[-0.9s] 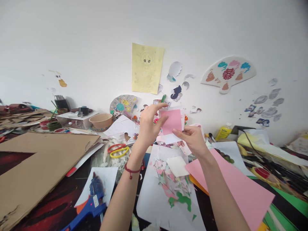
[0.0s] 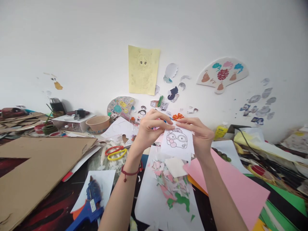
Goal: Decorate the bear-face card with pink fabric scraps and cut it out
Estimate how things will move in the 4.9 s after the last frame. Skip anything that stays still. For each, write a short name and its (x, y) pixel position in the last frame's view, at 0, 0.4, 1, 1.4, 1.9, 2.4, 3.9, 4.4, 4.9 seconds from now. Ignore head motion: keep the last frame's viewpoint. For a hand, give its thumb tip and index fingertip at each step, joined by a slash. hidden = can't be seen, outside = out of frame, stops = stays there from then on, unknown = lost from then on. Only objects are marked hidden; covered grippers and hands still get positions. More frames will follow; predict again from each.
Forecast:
white cartoon-face card with pink square: (177, 141) (177, 141) (174, 121) (175, 121) (176, 122) (180, 126) (177, 123) (180, 123) (183, 128)
left hand: (171, 125)/(175, 132) (170, 125)/(176, 132) (171, 121)/(164, 131) (169, 121)/(166, 127) (168, 122)/(165, 125) (167, 122)/(169, 124) (168, 121)/(164, 124) (169, 122)/(169, 124) (169, 123)/(173, 126)
right hand: (181, 128)/(179, 124) (183, 127)/(180, 124) (180, 124)/(180, 132) (182, 123)/(182, 130) (183, 125)/(185, 126) (193, 125)/(187, 125) (187, 125)/(188, 129) (189, 125)/(190, 127) (200, 128)/(194, 128)

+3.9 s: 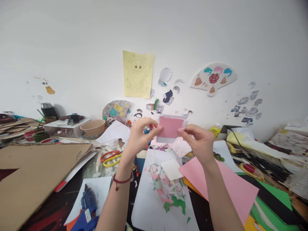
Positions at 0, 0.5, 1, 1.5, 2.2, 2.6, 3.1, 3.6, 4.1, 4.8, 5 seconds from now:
white cartoon-face card with pink square: (170, 128) (173, 129) (175, 135) (171, 127) (170, 125) (170, 124) (169, 125) (169, 125) (170, 125) (169, 127) (170, 129)
left hand: (162, 127)/(158, 130) (163, 128)/(162, 131) (162, 130)/(166, 133) (162, 124)/(160, 126) (160, 121)/(160, 118) (160, 120)/(159, 118) (160, 121)/(159, 119) (160, 121)/(159, 119) (160, 121)/(159, 120) (162, 123)/(159, 121) (163, 127)/(159, 129)
right hand: (180, 131)/(181, 135) (182, 131)/(183, 132) (192, 134)/(185, 135) (179, 133)/(180, 136) (175, 132)/(176, 136) (174, 132)/(176, 135) (174, 131)/(175, 135) (174, 132)/(175, 135) (173, 133)/(175, 135) (175, 132)/(176, 136) (177, 132)/(178, 137)

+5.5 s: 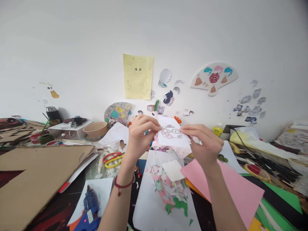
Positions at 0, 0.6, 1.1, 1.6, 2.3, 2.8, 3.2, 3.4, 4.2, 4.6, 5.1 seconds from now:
white cartoon-face card with pink square: (172, 133) (173, 132) (167, 132) (169, 134) (169, 135) (169, 135) (169, 134) (169, 134) (168, 137) stops
left hand: (159, 126)/(161, 133) (160, 127)/(160, 130) (163, 128)/(160, 131) (164, 129)/(162, 134) (164, 129)/(163, 135) (164, 129)/(162, 134) (163, 129)/(162, 134) (166, 131)/(162, 136) (167, 133)/(160, 139) (168, 134)/(165, 136) (167, 132)/(159, 139)
right hand: (186, 133)/(181, 134) (183, 133)/(181, 134) (173, 132)/(176, 134) (172, 135)/(172, 135) (173, 135)/(173, 136) (172, 135)/(174, 137) (173, 134)/(174, 138) (172, 134)/(173, 136) (170, 137)/(171, 137) (169, 138)/(169, 138) (169, 139)/(175, 146)

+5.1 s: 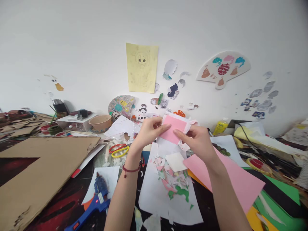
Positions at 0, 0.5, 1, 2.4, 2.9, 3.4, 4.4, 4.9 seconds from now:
white cartoon-face card with pink square: (172, 132) (160, 174) (148, 185) (147, 192) stops
large pink sheet: (233, 176) (233, 176) (233, 176) (225, 168) (222, 162) (222, 163) (221, 165) (221, 174)
left hand: (172, 125)/(164, 132) (156, 166)/(144, 173) (143, 182)/(141, 185) (134, 172)/(136, 168) unknown
right hand: (175, 132)/(179, 139) (165, 169)/(167, 178) (148, 205)/(143, 188) (217, 201)/(220, 183) (236, 189)/(236, 178) unknown

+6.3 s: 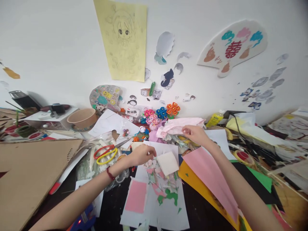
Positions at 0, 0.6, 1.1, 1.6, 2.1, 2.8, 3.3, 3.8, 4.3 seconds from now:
thin white tape roll: hidden (170, 146) (152, 191) (150, 229) (163, 225) (173, 214) (171, 209) (167, 204) (173, 194)
left hand: (152, 155)/(156, 157) (159, 148)/(161, 139) (149, 163)/(150, 157) (143, 181)/(144, 176) (161, 207)/(161, 195) (159, 206)/(167, 200) (157, 198)/(162, 195) (156, 190)/(159, 191) (152, 188)/(152, 190)
right hand: (186, 131)/(184, 130) (181, 143)/(178, 145) (169, 185)/(161, 188) (166, 227)/(150, 203) (161, 219)/(156, 221) (167, 214)/(170, 227) (166, 203)/(166, 205) (164, 192)/(155, 184) (164, 186)/(163, 184)

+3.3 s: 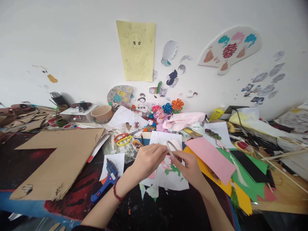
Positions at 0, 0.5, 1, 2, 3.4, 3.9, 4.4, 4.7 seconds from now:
thin white tape roll: (174, 151) (171, 153) (175, 153) (178, 157) (177, 136) stops
small piece of white tape: hidden hidden hidden hidden (150, 139) (157, 148) (164, 160) (168, 162)
left hand: (165, 153)/(168, 151) (164, 150)/(166, 152) (162, 150)/(161, 154) (167, 155)/(168, 156) (150, 141)/(151, 143) (159, 150)/(155, 151) (165, 165)/(164, 162) (168, 161)/(167, 163)
right hand: (171, 157)/(171, 160) (170, 155)/(164, 152) (169, 153)/(169, 153) (171, 155)/(171, 159) (174, 137)/(171, 132) (159, 153)/(158, 154) (168, 162)/(165, 168) (170, 162)/(169, 168)

